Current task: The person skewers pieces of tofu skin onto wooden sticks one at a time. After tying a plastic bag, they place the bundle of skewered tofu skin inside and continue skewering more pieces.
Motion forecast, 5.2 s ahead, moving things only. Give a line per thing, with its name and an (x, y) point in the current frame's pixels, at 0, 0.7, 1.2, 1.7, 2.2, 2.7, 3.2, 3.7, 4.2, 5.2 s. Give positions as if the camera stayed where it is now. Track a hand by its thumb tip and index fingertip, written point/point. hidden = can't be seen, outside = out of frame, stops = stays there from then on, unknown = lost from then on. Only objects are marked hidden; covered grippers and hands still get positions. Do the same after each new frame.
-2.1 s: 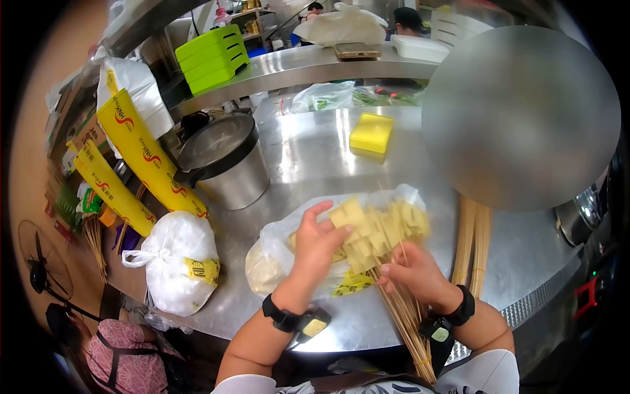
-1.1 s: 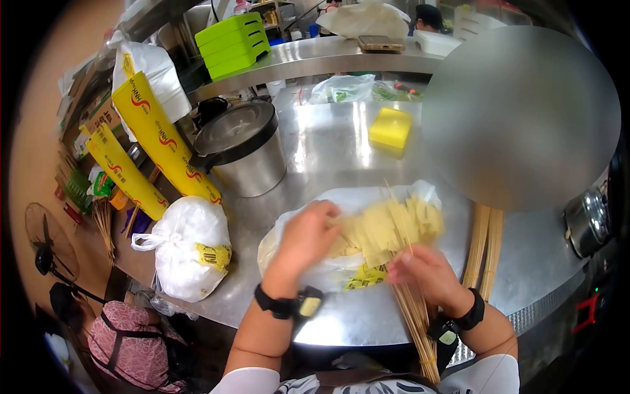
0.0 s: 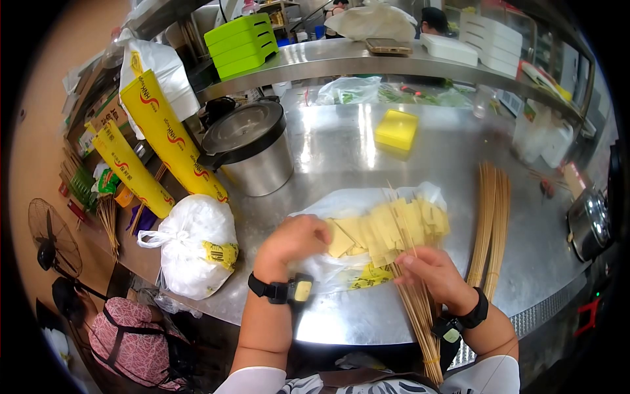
square piece of tofu skin: hidden (323, 226) (348, 200) (347, 193) (356, 193) (375, 213) (365, 206) (369, 207) (380, 223) hidden
left hand: (322, 245)/(324, 237) (321, 214)/(320, 214) (341, 196)/(340, 192) (341, 190)/(339, 181) (357, 197)/(347, 180) (371, 212)/(366, 195) (353, 196)/(353, 190) (371, 210)/(360, 198) (386, 223)/(382, 210) (327, 240)/(325, 238)
right hand: (406, 256)/(396, 261) (406, 257)/(395, 261) (409, 255)/(402, 258) (395, 268)/(401, 268) (398, 266)/(403, 265) (399, 264)/(405, 264) (395, 265)/(402, 265) (401, 263)/(407, 263) (411, 250)/(410, 251) (408, 255)/(402, 262)

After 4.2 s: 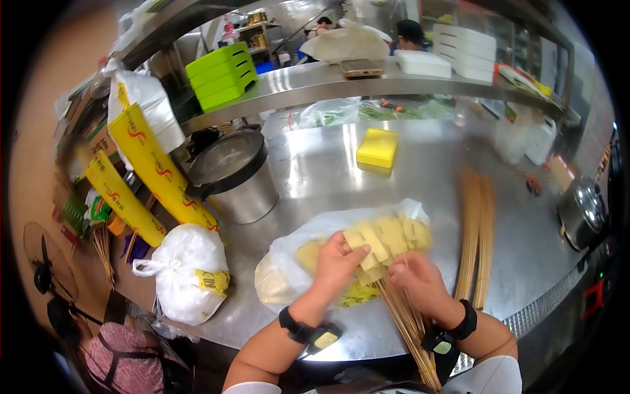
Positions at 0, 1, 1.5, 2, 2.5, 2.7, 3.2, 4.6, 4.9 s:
bundle of wooden skewers with tofu skin: (393, 282) (404, 289) (396, 285) (394, 283) (397, 283) (395, 283) (396, 282) (405, 295) (407, 294)
square piece of tofu skin: hidden (322, 259) (319, 222) (320, 218) (335, 220) (337, 220) (353, 231) (374, 242) (385, 238)
left hand: (367, 243)/(363, 231) (313, 262)/(311, 261) (305, 215)/(308, 213) (313, 214)/(313, 208) (336, 223)/(331, 209) (330, 222)/(317, 200) (347, 233)/(339, 218) (377, 247)/(372, 234) (388, 249)/(373, 233)
right hand: (394, 267)/(393, 267) (392, 271)/(387, 278) (386, 282)/(380, 289) (379, 287)/(377, 295) (384, 283)/(382, 291) (382, 284)/(381, 292) (386, 279)/(383, 288) (396, 268)/(393, 271) (440, 273)/(434, 261)

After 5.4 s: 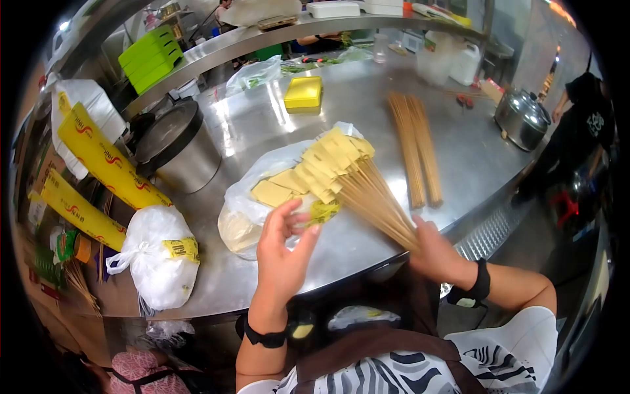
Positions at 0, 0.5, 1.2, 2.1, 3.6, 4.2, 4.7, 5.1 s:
bundle of wooden skewers with tofu skin: (362, 191) (400, 182) (363, 244) (418, 245) (356, 171) stops
stuffed white plastic bag of bags: (160, 256) (160, 256) (160, 256) (160, 256) (176, 255) (176, 267) (180, 265) (181, 258)
left hand: (315, 226)/(300, 201) (350, 245)/(342, 222) (395, 269)/(392, 255) (187, 270)/(183, 260) (176, 276)/(163, 264) (178, 273)/(160, 260) (185, 270)/(176, 264) (184, 269)/(177, 265)
right hand: (414, 252)/(415, 213) (433, 272)/(429, 256) (386, 311)/(386, 297) (418, 311)/(421, 302) (269, 254)/(257, 241) (172, 279)/(159, 274) (176, 266)/(168, 257) (188, 278)/(182, 273)

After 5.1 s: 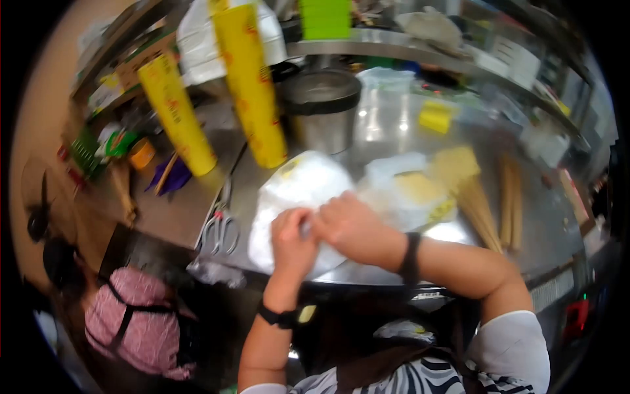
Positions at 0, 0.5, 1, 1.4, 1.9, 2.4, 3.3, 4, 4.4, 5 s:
stuffed white plastic bag of bags: (300, 210) (337, 187) (317, 205) (303, 228) (300, 229) (303, 235) (272, 214) (321, 205) stops
thin white plastic bag with yellow logo: hidden hidden hidden hidden hidden hidden (351, 173) (433, 252) (427, 228) (429, 216)
left hand: (314, 221)/(309, 214) (314, 221)/(305, 207) (300, 218)/(290, 198) (292, 225)/(283, 213) (271, 248)/(276, 241) (294, 271)/(285, 253) (304, 240)/(289, 207) (349, 245)/(352, 247) (428, 273)/(419, 247) (396, 273)/(398, 268)
right hand: (326, 231)/(323, 224) (296, 194)/(298, 185) (320, 206)/(317, 201) (310, 219)/(297, 208) (353, 194)/(348, 154) (361, 228)/(363, 227) (409, 142)/(389, 139) (505, 185)/(493, 190) (481, 204)/(471, 206) (506, 189)/(494, 173)

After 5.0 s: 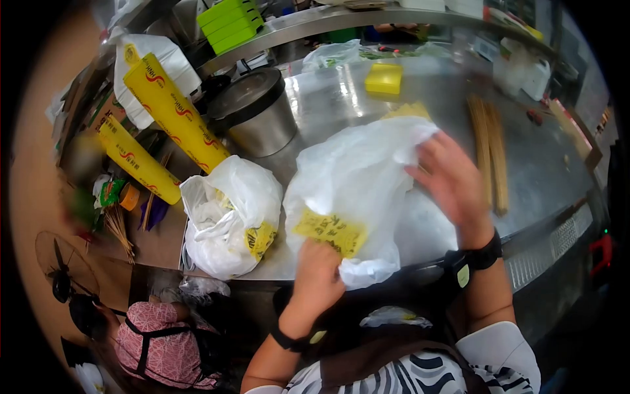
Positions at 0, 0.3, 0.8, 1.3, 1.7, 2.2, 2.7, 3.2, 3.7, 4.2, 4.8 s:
bundle of wooden skewers with tofu skin: (411, 112) (411, 112) (444, 158) (527, 164) (423, 269) (409, 271) (404, 263) (414, 235) (413, 229) (447, 207) (444, 197)
thin white plastic bag with yellow logo: (349, 202) (367, 213) (363, 226) (369, 203) (361, 189) (350, 198) (353, 179) (375, 168) (375, 160) (390, 164) (414, 144)
left hand: (340, 265)/(339, 260) (307, 263)/(311, 263) (312, 265)/(292, 241) (318, 211)/(313, 206) (305, 206)/(300, 178) (281, 207)/(293, 163) (293, 217)/(318, 159) (305, 212)/(290, 169) (354, 208)/(298, 190) (357, 231)/(347, 210) (442, 226)/(433, 206)
right hand: (444, 146)/(426, 130) (454, 207)/(465, 173) (463, 207)/(468, 189) (495, 261)/(497, 239) (454, 304)/(447, 272) (454, 307)/(443, 277) (447, 298)/(438, 268) (445, 284)/(441, 253) (436, 291)/(432, 260) (448, 274)/(446, 247) (412, 264)/(428, 226)

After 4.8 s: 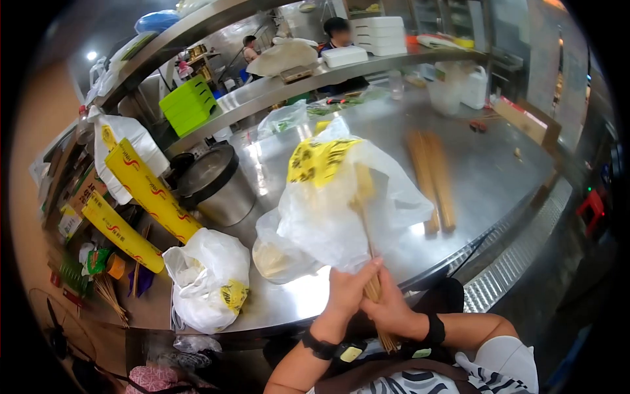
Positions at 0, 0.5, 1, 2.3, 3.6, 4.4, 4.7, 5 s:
bundle of wooden skewers with tofu skin: (362, 236) (405, 250) (399, 245) (387, 269) (426, 275) (415, 262) (403, 262) (404, 262)
thin white plastic bag with yellow logo: (340, 197) (386, 219) (381, 225) (384, 233) (430, 222) (412, 210) (398, 220) (398, 218)
left hand: (375, 259)/(367, 244) (402, 269)/(403, 263) (360, 294)/(358, 284) (408, 298)/(413, 262) (426, 284)/(432, 277) (394, 284)/(395, 280) (370, 281)/(372, 291) (389, 267)/(386, 284)
right hand: (360, 294)/(370, 261) (433, 243)/(437, 219) (441, 285)/(435, 279) (419, 332)/(428, 326) (420, 261)/(409, 254) (435, 233)/(436, 229) (447, 226)/(448, 228) (432, 222)/(432, 234)

